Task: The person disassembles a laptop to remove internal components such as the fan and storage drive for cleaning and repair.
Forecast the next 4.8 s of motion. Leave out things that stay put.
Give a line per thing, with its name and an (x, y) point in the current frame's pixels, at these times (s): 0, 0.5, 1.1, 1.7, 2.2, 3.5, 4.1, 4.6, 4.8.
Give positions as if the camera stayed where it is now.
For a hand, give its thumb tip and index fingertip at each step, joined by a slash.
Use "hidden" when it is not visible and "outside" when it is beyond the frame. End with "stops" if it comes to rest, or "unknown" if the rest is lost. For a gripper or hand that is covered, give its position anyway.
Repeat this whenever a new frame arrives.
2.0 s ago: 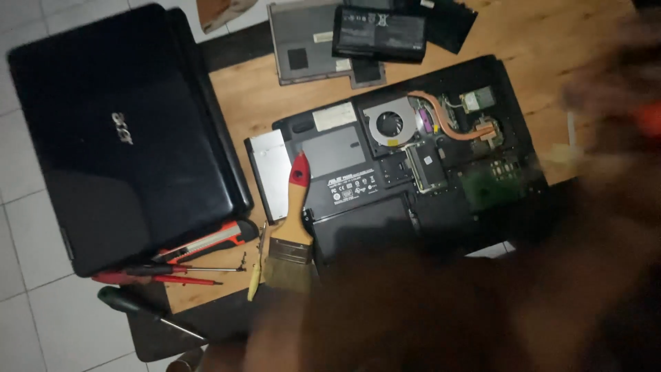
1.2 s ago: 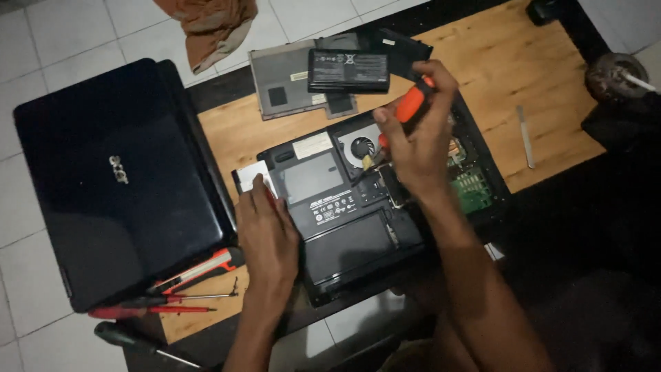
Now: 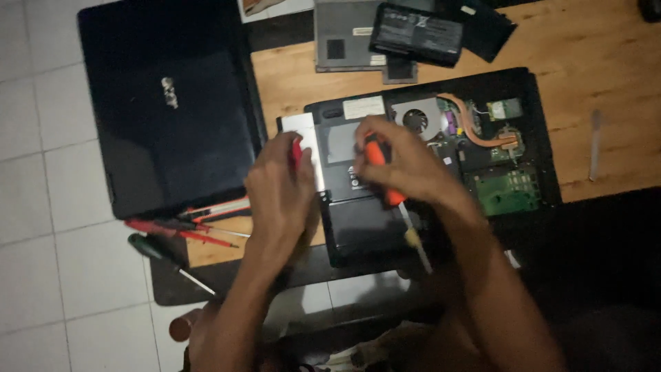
orange-handled screwdriver: (393, 193) (366, 196) (535, 153) (503, 159) (451, 187) (434, 196) stops
paintbrush with red-tipped yellow handle: (297, 163) (334, 176) (510, 139) (484, 146) (427, 180) (411, 191) stops
silver optical drive: (301, 132) (301, 132) (301, 132) (301, 132) (335, 164) stops
opened black ASUS laptop: (434, 167) (434, 167) (428, 173) (439, 165) (464, 163) (470, 169) stops
left hand: (309, 154)/(298, 140) (251, 145)/(250, 119) (319, 206)/(312, 204) (361, 210)/(347, 211) (357, 209)/(345, 122) (343, 207)/(339, 131) stops
right hand: (354, 176)/(355, 150) (335, 160)/(342, 118) (510, 104)/(509, 89) (488, 119)/(493, 112) (417, 157)/(408, 115) (395, 166)/(388, 118) stops

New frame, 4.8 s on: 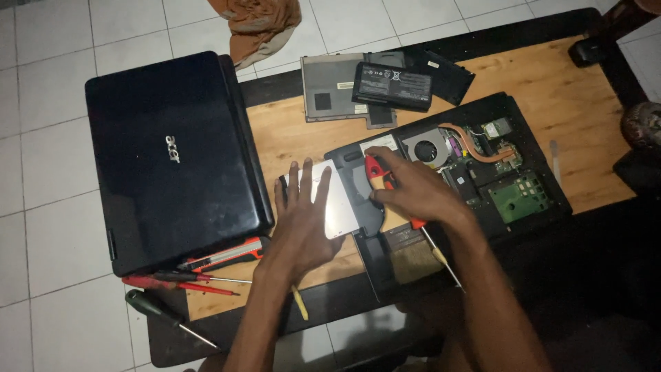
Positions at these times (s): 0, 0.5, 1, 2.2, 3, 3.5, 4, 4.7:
orange-handled screwdriver: (417, 222) (415, 223) (419, 220) (425, 214) (420, 200) (389, 221) (418, 207) (405, 207)
paintbrush with red-tipped yellow handle: (393, 218) (392, 221) (396, 217) (401, 209) (396, 188) (371, 198) (277, 189) (164, 182)
opened black ASUS laptop: (448, 193) (446, 195) (450, 192) (445, 186) (441, 181) stops
left hand: (339, 238)/(327, 170) (346, 236)/(330, 172) (342, 240)/(327, 172) (340, 231)/(321, 179) (323, 269)/(345, 264) (359, 224)/(364, 211) (274, 216)/(263, 202) (150, 202)/(143, 200)
right hand: (379, 197)/(369, 155) (376, 197)/(367, 157) (381, 196)/(371, 154) (383, 190)/(371, 147) (390, 163)/(395, 124) (365, 167)/(376, 132) (395, 154)/(390, 145) (378, 162)/(374, 154)

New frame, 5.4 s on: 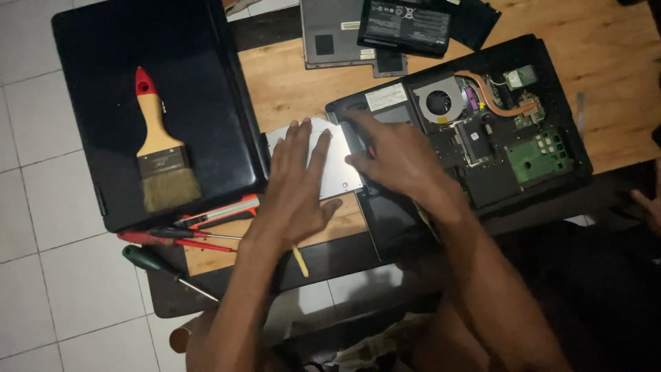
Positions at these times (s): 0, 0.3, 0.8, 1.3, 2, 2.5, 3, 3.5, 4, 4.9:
orange-handled screwdriver: (418, 207) (413, 210) (415, 200) (418, 183) (423, 179) (415, 175) (425, 170) (521, 141) (553, 153) (456, 182)
silver optical drive: (314, 160) (316, 163) (322, 166) (325, 175) (325, 193) (227, 167) (65, 165) (101, 152) (141, 152) (141, 152)
opened black ASUS laptop: (459, 145) (458, 147) (465, 143) (461, 143) (463, 139) (455, 144) (448, 145) (448, 145) (450, 141) (427, 135)
left hand: (334, 202)/(324, 132) (332, 203)/(325, 126) (343, 208)/(334, 132) (347, 210)/(324, 140) (330, 238)/(327, 157) (249, 241)/(218, 130) (126, 152)/(20, 149) (118, 139)/(46, 143) (391, 202)/(359, 160) (363, 185)/(360, 152)
right hand: (352, 161)/(344, 116) (356, 159)/(348, 118) (365, 161)/(350, 123) (376, 158)/(356, 122) (371, 152)/(358, 115) (372, 140)/(363, 117) (389, 130)/(378, 109) (527, 76)/(527, 74) (564, 109)/(579, 112) (426, 137)/(421, 127)

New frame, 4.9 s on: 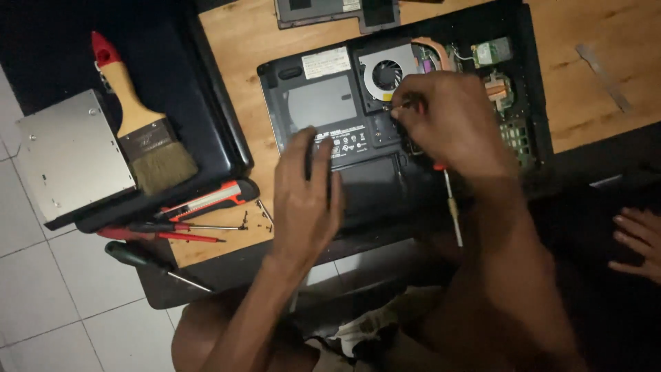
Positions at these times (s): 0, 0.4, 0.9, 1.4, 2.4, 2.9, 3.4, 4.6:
orange-handled screwdriver: (441, 167) (432, 157) (428, 151) (501, 119) (493, 153) (440, 133) (427, 134) (452, 123)
laptop cooling fan: (387, 74) (387, 74) (387, 74) (387, 74) (387, 74) (387, 74) (375, 72) (394, 61)
left hand: (334, 174)/(328, 138) (337, 179)/(337, 141) (345, 157)/(341, 130) (355, 147)/(350, 116) (380, 98)/(393, 80) (381, 114)/(391, 102) (393, 149)/(394, 110) (379, 140)/(379, 93)
right hand: (408, 115)/(402, 104) (397, 114)/(398, 109) (399, 106)/(397, 105) (474, 24)/(465, 23) (454, 93)/(449, 89) (414, 83)/(422, 75) (417, 74)/(428, 64) (431, 58)/(449, 58)

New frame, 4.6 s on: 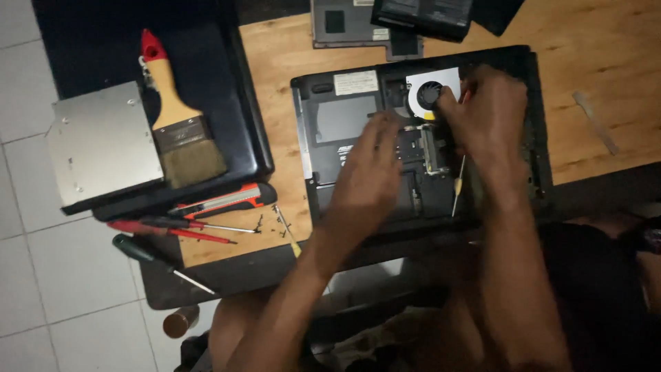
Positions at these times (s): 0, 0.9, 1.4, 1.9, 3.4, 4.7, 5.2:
orange-handled screwdriver: (463, 155) (436, 150) (307, 92) (252, 118) stops
paintbrush with red-tipped yellow handle: (175, 111) (175, 111) (175, 111) (175, 111) (175, 111) (197, 119) (405, 161)
laptop cooling fan: (432, 95) (373, 175) (298, 155) (202, 138) (302, 172) (129, 186) (296, 169)
left hand: (396, 164)/(401, 121) (399, 181)/(394, 175) (324, 143)/(318, 134) (230, 116)/(218, 117) (310, 191)/(305, 155) (56, 176)/(140, 132) (257, 132)/(307, 123)
right hand: (448, 93)/(464, 95) (455, 65)/(445, 83) (333, 134)/(323, 140) (292, 178)/(288, 191) (426, 94)/(420, 104) (226, 138)/(224, 119) (353, 176)/(362, 147)

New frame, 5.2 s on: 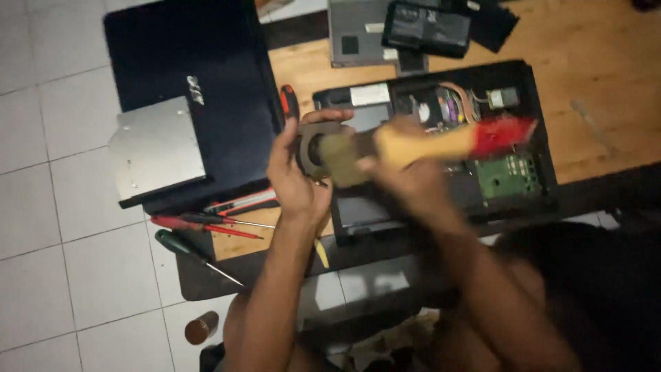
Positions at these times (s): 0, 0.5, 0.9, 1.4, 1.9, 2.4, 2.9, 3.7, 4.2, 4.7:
paintbrush with red-tipped yellow handle: (413, 146) (415, 156) (422, 168) (438, 137) (396, 143) (389, 161) (397, 172) (416, 166) (429, 151) (417, 150)
laptop cooling fan: (320, 150) (333, 162) (346, 171) (337, 161) (336, 154) (312, 154) (328, 153) (337, 163) (334, 153) (340, 160)
left hand: (288, 123)/(329, 116) (311, 129)/(349, 133) (379, 189)/(345, 104) (367, 170)/(345, 113) (316, 129)/(341, 114) (281, 120)/(315, 128) (308, 131)/(337, 138) (342, 164)/(343, 111) (313, 145)/(347, 112) (358, 179)/(350, 112)
right hand: (368, 163)/(375, 139) (356, 182)/(374, 171) (387, 179)/(384, 151) (390, 157)/(385, 136) (360, 154)/(363, 140) (347, 170)/(345, 156) (355, 187)/(348, 172) (371, 160)/(371, 132) (373, 150)/(377, 122) (375, 163)/(364, 140)

